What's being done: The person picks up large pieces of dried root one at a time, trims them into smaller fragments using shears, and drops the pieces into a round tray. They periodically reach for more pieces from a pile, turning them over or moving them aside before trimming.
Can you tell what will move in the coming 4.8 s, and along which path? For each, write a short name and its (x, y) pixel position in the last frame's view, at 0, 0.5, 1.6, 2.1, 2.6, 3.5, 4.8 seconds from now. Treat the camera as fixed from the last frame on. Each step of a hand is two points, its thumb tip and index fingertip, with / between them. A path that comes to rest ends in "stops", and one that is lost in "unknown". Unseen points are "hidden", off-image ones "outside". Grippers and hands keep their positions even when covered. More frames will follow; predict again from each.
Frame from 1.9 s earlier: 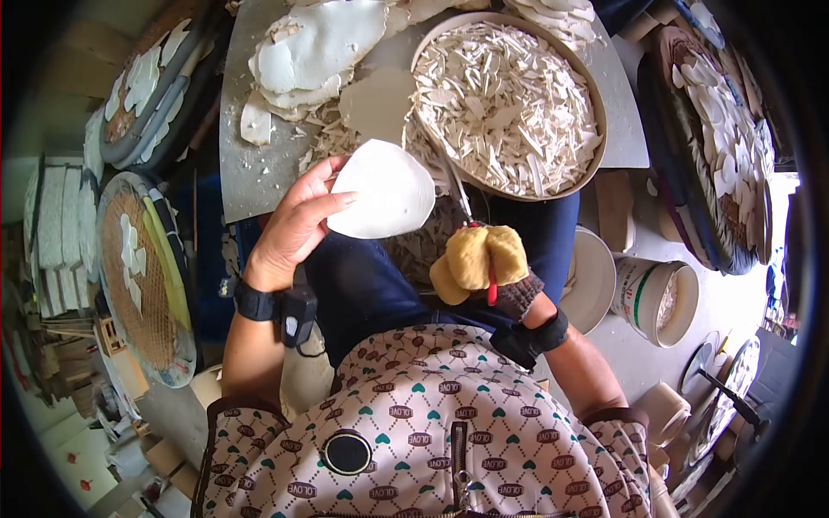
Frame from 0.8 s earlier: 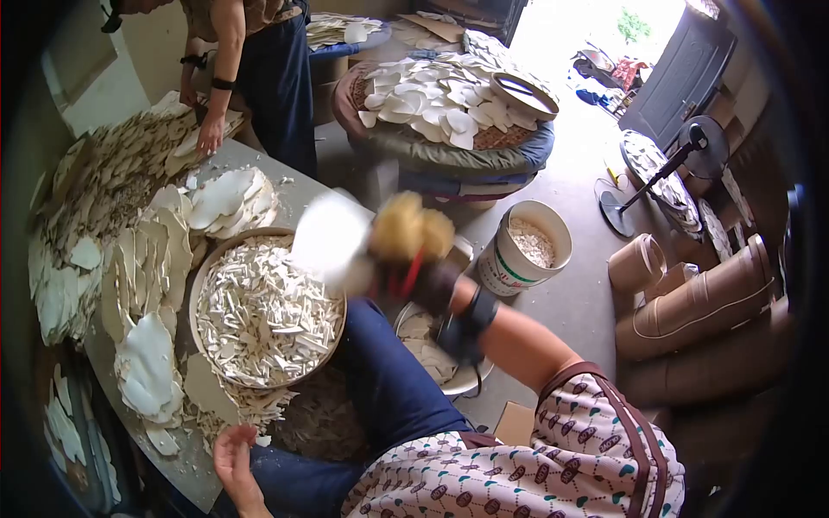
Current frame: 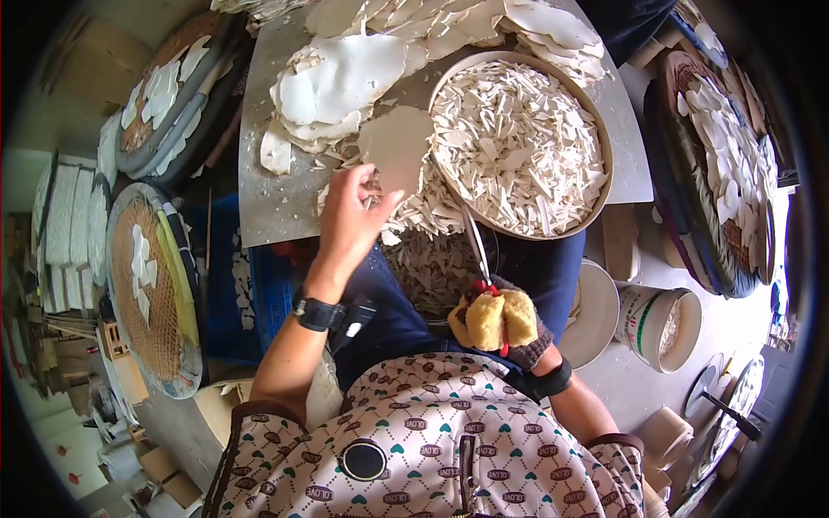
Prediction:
red-handled shears with yellow padding: (487, 285) (466, 302) (455, 279) (449, 253) (434, 223) (431, 243) (421, 240)
rough-edged white root slice: (395, 145) (338, 131) (425, 181) (439, 176) (429, 162) (433, 156) (433, 156)
small angular root fragment: hidden hidden hidden hidden hidden (361, 177) (384, 210)
left hand: (397, 197)/(372, 170) (296, 163)/(298, 152) (379, 220)/(379, 195) (390, 199)/(386, 173) (380, 184)/(380, 161) (353, 192)/(349, 176) (370, 206)/(368, 181)
right hand: (488, 298)/(479, 288) (473, 318)/(461, 309) (466, 297)/(451, 293) (464, 277)/(443, 268) (429, 258)/(421, 247) (433, 270)/(419, 258) (414, 273)/(404, 263)

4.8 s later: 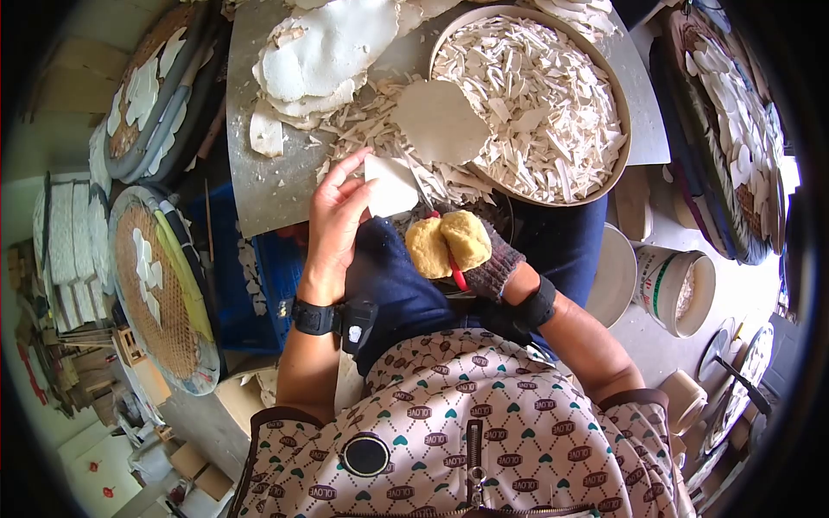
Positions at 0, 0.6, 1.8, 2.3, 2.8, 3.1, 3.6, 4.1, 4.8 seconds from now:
red-handled shears with yellow padding: (434, 215) (431, 221) (445, 320) (430, 319) (431, 318) (432, 319) (414, 308) (491, 293) (662, 369)
rough-edged white root slice: (440, 120) (440, 120) (325, 98) (301, 179) (287, 207) (261, 239) (251, 421) (246, 418) hidden
left hand: (375, 182)/(369, 154) (375, 183)/(375, 160) (308, 126)/(315, 122) (274, 192)/(279, 177) (292, 211)/(269, 179) (271, 242)/(265, 219) (254, 398)/(253, 389) (262, 291)/(266, 275) (414, 276)/(425, 255)
right hand: (430, 253)/(418, 241) (426, 276)/(421, 247) (445, 339)/(436, 321) (439, 344)/(429, 330) (439, 342)/(426, 327) (435, 342)/(421, 324) (413, 329)/(405, 324) (469, 309)/(467, 294) (621, 368)/(612, 349)

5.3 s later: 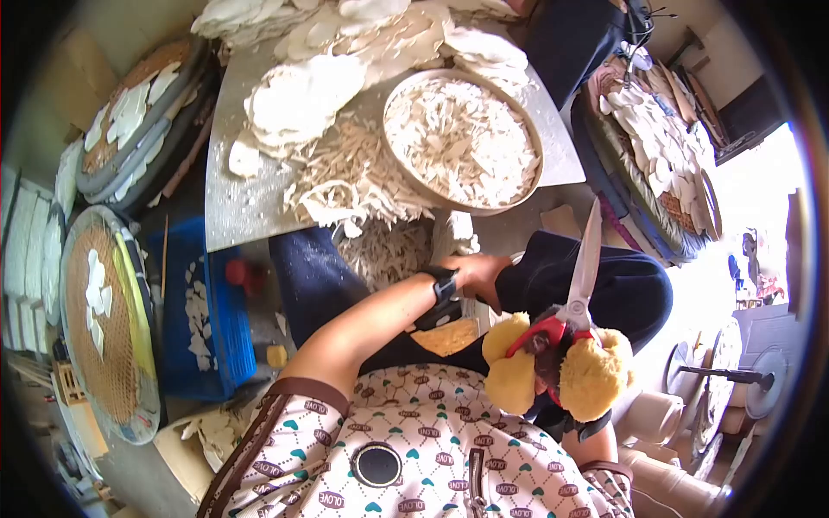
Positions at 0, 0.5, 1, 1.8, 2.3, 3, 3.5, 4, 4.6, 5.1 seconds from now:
red-handled shears with yellow padding: (570, 321) (564, 312) (559, 236) (437, 183) (441, 205) (441, 233) (436, 229) (385, 228) (384, 231) (381, 213)
large lobed root slice: (339, 39) (339, 39) (339, 39) outside (303, 106) (304, 134) (250, 171) (307, 200) (310, 207) (313, 191)
left hand: (494, 313)/(507, 281) (499, 320)/(502, 290) (402, 101)/(405, 86) (323, 1)/outside (280, 103)/(282, 99) (252, 164)/(270, 154) (219, 197)/(203, 179) (274, 180)/(281, 161) (291, 183)/(293, 160) (308, 145)/(310, 141)
right hand: (606, 338)/(583, 329) (593, 327)/(563, 329) (538, 262)/(538, 269) (450, 229)/(436, 198) (445, 250)/(426, 231) (444, 276)/(430, 254) (434, 263)/(425, 254) (406, 253)/(385, 240) (398, 270)/(379, 250) (397, 244)/(378, 229)

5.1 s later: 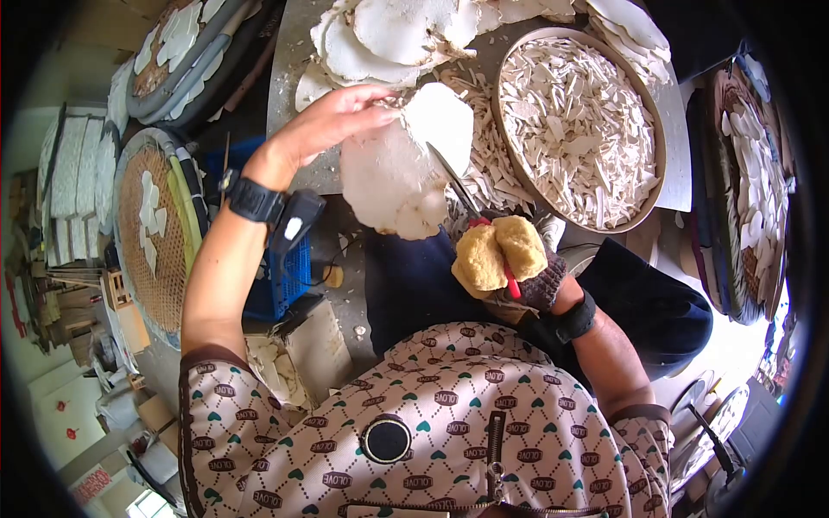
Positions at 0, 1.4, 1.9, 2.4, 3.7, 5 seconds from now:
red-handled shears with yellow padding: (478, 220) (429, 218) (426, 219) (458, 211) (478, 230) (471, 241)
large lobed root slice: (399, 171) (412, 110) (421, 113) stops
oblong white root fragment: hidden (368, 142) (370, 164) (406, 187) (433, 196) (410, 195)
left hand: (397, 118)/(400, 101) (372, 165)/(349, 139) (381, 183)/(349, 150) (397, 196)/(376, 153) (424, 190)/(417, 158) (402, 179)/(404, 173)
right hand: (487, 267)/(470, 237) (437, 255)/(414, 233) (416, 261)/(406, 242) (456, 242)/(440, 227) (474, 273)/(458, 245) (468, 290)/(459, 262)

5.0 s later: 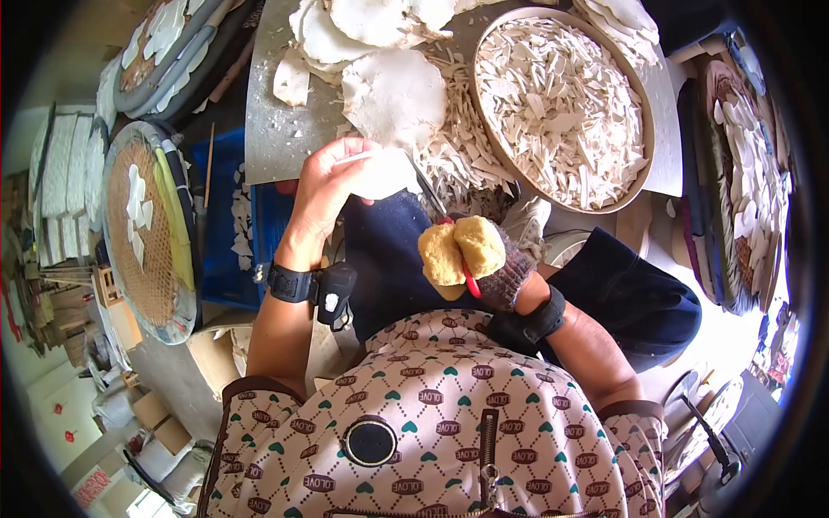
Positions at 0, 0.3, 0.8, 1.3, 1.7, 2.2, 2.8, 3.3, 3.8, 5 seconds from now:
red-handled shears with yellow padding: (446, 220) (443, 223) (464, 256) (456, 245) (461, 245) (457, 243) (468, 217) (468, 231) (461, 231) (441, 203)
large lobed root slice: (394, 97) (394, 97) (394, 97) (396, 99) (388, 100) (345, 106) (386, 146) (388, 151) (383, 151) (366, 117)
right hand: (443, 271)/(434, 242) (439, 263)/(429, 257) (455, 260)/(455, 250) (459, 275)/(450, 265) (465, 284)/(459, 267) (460, 285)/(447, 262) (481, 245)/(459, 227) (493, 261)/(465, 246) (475, 263)/(456, 252) (455, 246)/(437, 220)

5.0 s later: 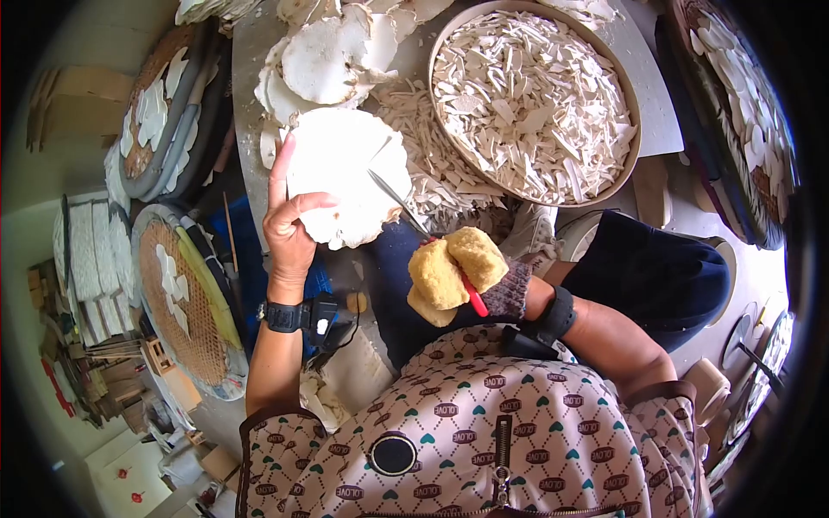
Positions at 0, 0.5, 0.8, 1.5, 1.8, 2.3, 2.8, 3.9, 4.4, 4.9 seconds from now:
red-handled shears with yellow padding: (430, 240) (436, 266) (456, 274) (478, 215) (479, 227) (477, 235) (478, 227) (437, 254) (457, 254) (450, 257)
large lobed root slice: (343, 175) (281, 139) (282, 145) (282, 145) (282, 145) (282, 145) (282, 145) (282, 145) hidden hidden
small pointed root chip: hidden (414, 156) (414, 158) (441, 189) (424, 175) (431, 185) (436, 194) hidden hidden hidden
round brown-rimmed root slice: (324, 60) (324, 60) (324, 60) (324, 60) (324, 60) (324, 60) (324, 60) (324, 60) (279, 108) (316, 155)
left hand: (337, 203)/(339, 206) (254, 151)/(229, 141) (402, 171)/(410, 141) (430, 198)/(427, 177) (415, 178)/(398, 157) (420, 183)/(412, 157) (426, 188)/(420, 175) (287, 129)/(277, 122) (272, 147)/(266, 138) (301, 198)/(294, 179)
right hand: (451, 276)/(430, 256) (451, 304)/(434, 278) (455, 304)/(441, 281) (491, 231)/(471, 226) (474, 265)/(461, 255) (468, 295)/(458, 262) (475, 266)/(461, 249) (445, 289)/(438, 273) (466, 300)/(454, 278) (466, 278)/(449, 269)

